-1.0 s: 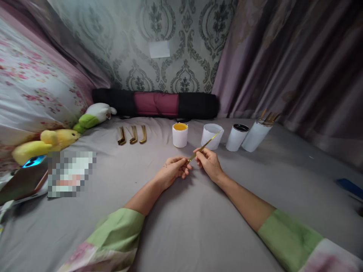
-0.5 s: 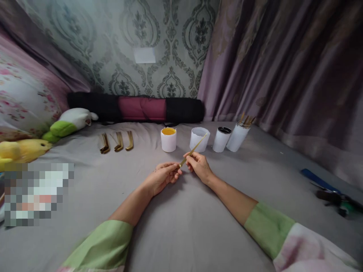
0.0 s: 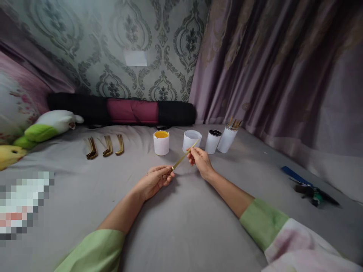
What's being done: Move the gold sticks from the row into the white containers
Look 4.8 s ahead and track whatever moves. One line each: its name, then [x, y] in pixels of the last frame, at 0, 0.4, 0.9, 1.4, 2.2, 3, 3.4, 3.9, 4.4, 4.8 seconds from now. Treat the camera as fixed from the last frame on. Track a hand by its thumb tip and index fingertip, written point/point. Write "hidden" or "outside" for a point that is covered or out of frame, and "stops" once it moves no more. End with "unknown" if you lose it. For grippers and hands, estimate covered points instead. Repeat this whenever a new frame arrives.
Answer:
gold stick with bent end: [184, 156] [184, 157] [185, 156] [184, 157] [223, 132] [225, 116] [221, 120] [217, 124] [216, 126] [215, 126]
left hand: [172, 169]/[174, 169] [171, 169]/[173, 169] [171, 169]/[173, 168] [170, 168]/[173, 167] [164, 168]/[168, 163] [172, 169]/[177, 166] stops
right hand: [191, 148]/[187, 151] [201, 140]/[196, 143] [203, 138]/[200, 142] [203, 139]/[201, 143] [237, 110]/[236, 115] [231, 97]/[230, 102] [224, 105]/[222, 109] [220, 113]/[217, 117] [217, 117]/[215, 121] [215, 119]/[212, 122]

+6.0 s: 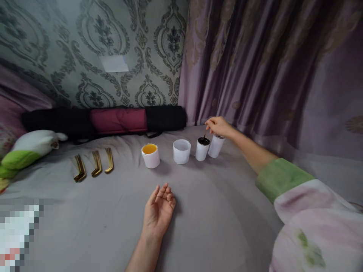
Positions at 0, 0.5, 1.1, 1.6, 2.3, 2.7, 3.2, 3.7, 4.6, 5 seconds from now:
left hand: [162, 189]/[166, 185] [162, 189]/[166, 185] [161, 186]/[166, 185] [158, 184]/[164, 184] [136, 174]/[135, 175] [124, 171]/[123, 171] [112, 172]/[115, 170] [110, 168]/[112, 167] stops
right hand: [207, 123]/[204, 126] [208, 118]/[205, 122] [186, 143]/[185, 148] [170, 168]/[169, 172] [171, 171]/[169, 175] stops

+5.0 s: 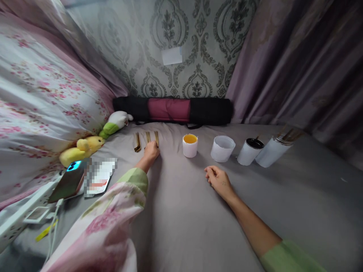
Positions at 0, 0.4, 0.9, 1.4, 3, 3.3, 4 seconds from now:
gold stick with bent end: hidden hidden hidden hidden [158, 139] [159, 141] [162, 146]

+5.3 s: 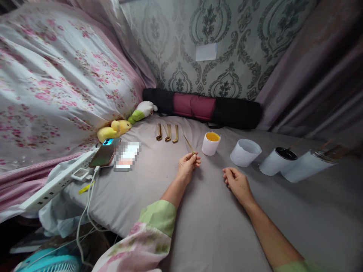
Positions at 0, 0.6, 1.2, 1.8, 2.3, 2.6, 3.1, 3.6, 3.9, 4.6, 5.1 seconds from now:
gold stick with bent end: [189, 146] [196, 149] [202, 144] [220, 148] [223, 165] [228, 164] [234, 164] [234, 165] [234, 166] [235, 167] [236, 168]
left hand: [198, 155]/[198, 153] [204, 161]/[205, 159] [206, 166]/[209, 161] [212, 172]/[217, 167] [212, 175]/[219, 169] [212, 175]/[219, 171] [212, 177]/[218, 172] [212, 177]/[218, 174] [212, 177]/[217, 174] [212, 176]/[217, 174] [214, 173]/[215, 173]
right hand: [226, 169]/[222, 172] [226, 169]/[222, 171] [227, 169]/[222, 171] [231, 169]/[224, 169] [232, 169]/[225, 168] [231, 169]/[226, 167] [230, 172]/[226, 167] [230, 172]/[226, 167] [230, 170]/[226, 167] [231, 169]/[226, 168] [234, 169]/[229, 168]

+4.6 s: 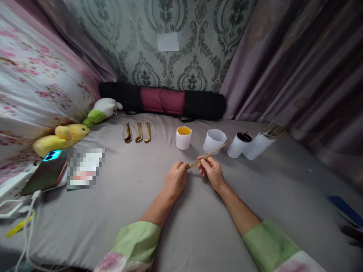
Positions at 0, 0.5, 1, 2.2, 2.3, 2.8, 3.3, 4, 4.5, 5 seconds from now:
left hand: [187, 169]/[191, 166] [188, 166]/[189, 165] [191, 166]/[193, 168] [195, 172]/[197, 172] [196, 172]/[198, 172] [196, 173]/[198, 173] [197, 174]/[198, 173] [197, 173]/[198, 173] stops
right hand: [202, 160]/[198, 159] [205, 158]/[202, 158] [205, 159]/[203, 159] [206, 160]/[202, 161] [206, 160]/[202, 161] [214, 153]/[209, 155] [226, 143]/[219, 146] [229, 140]/[225, 144] [230, 141]/[225, 144] [234, 138]/[229, 142]

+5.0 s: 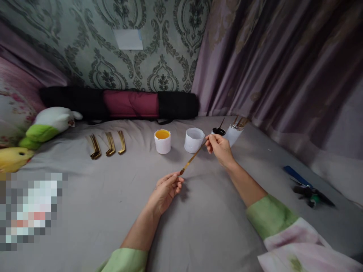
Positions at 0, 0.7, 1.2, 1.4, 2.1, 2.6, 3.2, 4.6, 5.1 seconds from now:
gold stick with bent end: [194, 156] [223, 135] [234, 125] [237, 122] [232, 120] [228, 123] [225, 126] [221, 127] [222, 128]
right hand: [210, 134]/[207, 139] [246, 112]/[241, 118] [260, 101]/[254, 108] [266, 95]/[259, 102] [255, 97]/[247, 101] [240, 107]/[235, 110] [233, 115]/[228, 117] [225, 120]/[220, 125] [227, 119]/[223, 124]

